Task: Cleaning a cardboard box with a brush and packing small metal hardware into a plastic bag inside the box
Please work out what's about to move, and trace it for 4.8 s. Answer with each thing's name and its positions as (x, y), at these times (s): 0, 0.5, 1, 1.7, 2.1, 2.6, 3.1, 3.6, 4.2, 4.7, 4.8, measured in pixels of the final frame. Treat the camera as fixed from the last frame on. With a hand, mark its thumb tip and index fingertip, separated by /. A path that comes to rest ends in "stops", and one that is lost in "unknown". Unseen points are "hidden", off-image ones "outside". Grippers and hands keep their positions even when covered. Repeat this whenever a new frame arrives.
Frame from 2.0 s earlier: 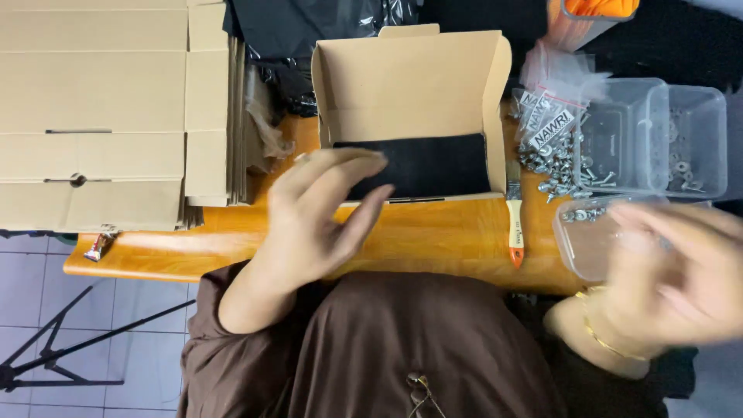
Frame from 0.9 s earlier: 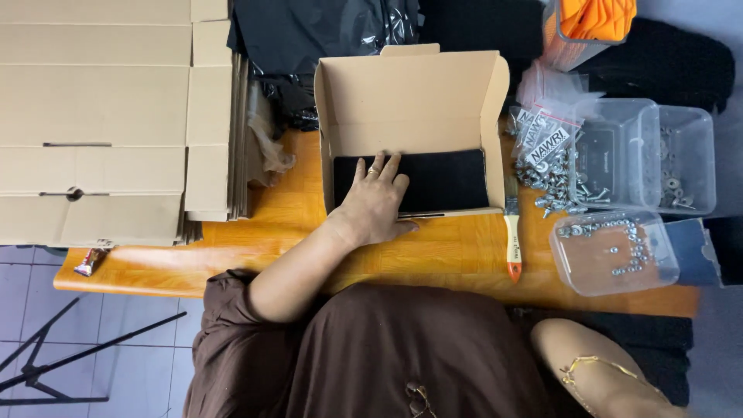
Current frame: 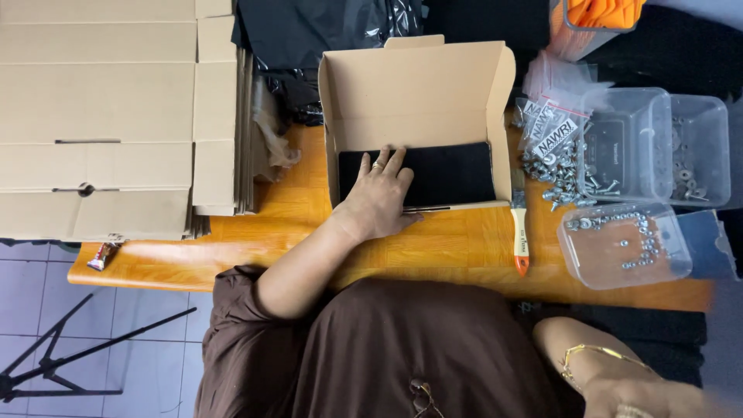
small paintbrush with orange-tipped handle: (519, 223) (519, 223) (519, 223) (522, 219) (538, 217) (485, 183) (459, 158) (443, 160) (489, 170) (533, 185) (576, 202)
left hand: (419, 222)/(408, 179) (410, 223)/(410, 185) (403, 222)/(408, 185) (397, 222)/(405, 185) (417, 230)/(410, 175) (407, 242)/(382, 154) (397, 230)/(390, 159) (391, 228)/(390, 158) stops

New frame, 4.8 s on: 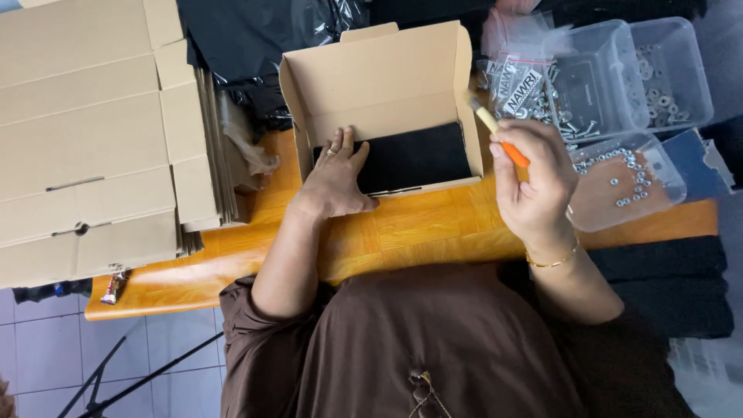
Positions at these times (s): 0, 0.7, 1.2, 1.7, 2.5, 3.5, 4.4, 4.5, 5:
small paintbrush with orange-tipped handle: (495, 129) (496, 182) (489, 175) stops
small silver bolt: hidden hidden hidden hidden hidden hidden (561, 76) (516, 104) (436, 140)
left hand: (377, 210)/(365, 145) (394, 219)/(388, 159) (394, 201)/(389, 171) (370, 206)/(355, 175) (415, 122)/(407, 99) (420, 140)/(417, 121) (425, 142)/(423, 132) (435, 150)/(438, 144) (430, 148)/(434, 140)
right hand: (495, 140)/(495, 135) (496, 200)/(493, 198) (409, 170)/(428, 165) (415, 170)/(434, 169) (564, 112)/(555, 125) (552, 106)/(558, 81) (565, 72)/(560, 71) (519, 102)/(517, 104) (488, 146)/(482, 134)

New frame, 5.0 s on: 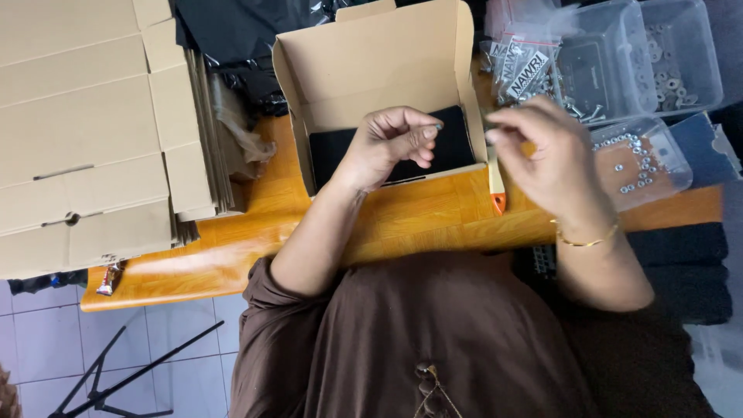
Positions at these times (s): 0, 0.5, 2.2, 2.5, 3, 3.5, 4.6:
small silver bolt: (439, 125) (400, 95) (386, 90) (397, 95) (400, 102) stops
flat silver washer: hidden hidden hidden (535, 66) (403, 95) (410, 99) (403, 105)
left hand: (433, 134)/(436, 125) (396, 104)/(398, 89) (384, 98)/(386, 80) (395, 104)/(396, 88) (407, 103)/(407, 94) (408, 105)/(411, 97) (400, 102)/(403, 91)
right hand: (493, 131)/(487, 118) (574, 156)/(579, 150) (697, 33)/(700, 51) (541, 66)/(534, 62) (409, 88)/(403, 80) (413, 95)/(409, 86) (403, 105)/(404, 98)

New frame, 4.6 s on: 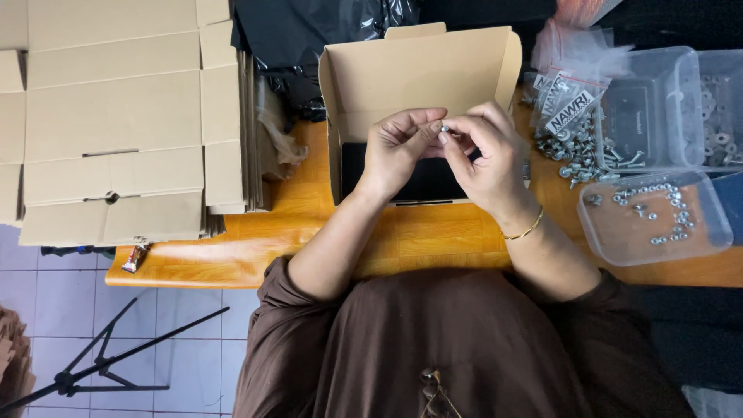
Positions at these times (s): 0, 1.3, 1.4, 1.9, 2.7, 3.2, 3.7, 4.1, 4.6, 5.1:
small silver bolt: (441, 127) (435, 118) (428, 112) (416, 108) stops
flat silver washer: (443, 128) (436, 120) (429, 114) (417, 109) stops
left hand: (440, 123)/(443, 113) (429, 113)/(436, 113) (420, 108)/(427, 107) (412, 103)/(416, 104) stops
right hand: (444, 129)/(447, 123) (465, 129)/(468, 115) (488, 132)/(486, 121) (703, 165)/(710, 162) (675, 140)/(703, 127) (723, 133)/(736, 134) (632, 214)/(629, 208) (609, 203)/(615, 199) (587, 204)/(592, 194) (612, 220)/(618, 214)

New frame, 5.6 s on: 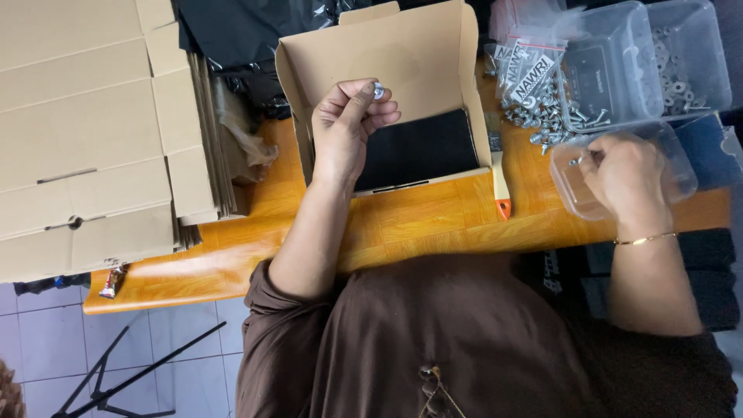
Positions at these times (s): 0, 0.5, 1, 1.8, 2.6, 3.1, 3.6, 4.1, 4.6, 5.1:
small silver bolt: (377, 91) (377, 92) (381, 91) (392, 97) (385, 95) (396, 97) (395, 98) (398, 98) (391, 98) (390, 99)
flat silver washer: (378, 93) (379, 93) (382, 93) (394, 99) hidden hidden hidden hidden (393, 99) (392, 99)
small silver nut: hidden hidden hidden (632, 142) (383, 98) (394, 99) (393, 97) (397, 97) (391, 98) (390, 100)
left hand: (371, 88)/(376, 87) (371, 88)/(376, 88) (375, 88)/(380, 88) (386, 94)/(391, 97) (385, 91)/(390, 91) (395, 94)/(399, 97) (395, 96)/(401, 100) (396, 97)/(401, 101) (392, 95)/(395, 99) (388, 97)/(394, 99)
right hand: (583, 153)/(591, 153) (573, 172)/(585, 158) (564, 165)/(563, 158) (640, 143)/(642, 140) (386, 99)/(385, 96) (397, 96)/(391, 92) (396, 95)/(392, 91) (398, 97)/(398, 94) (394, 99)/(388, 91) (396, 101)/(389, 94)

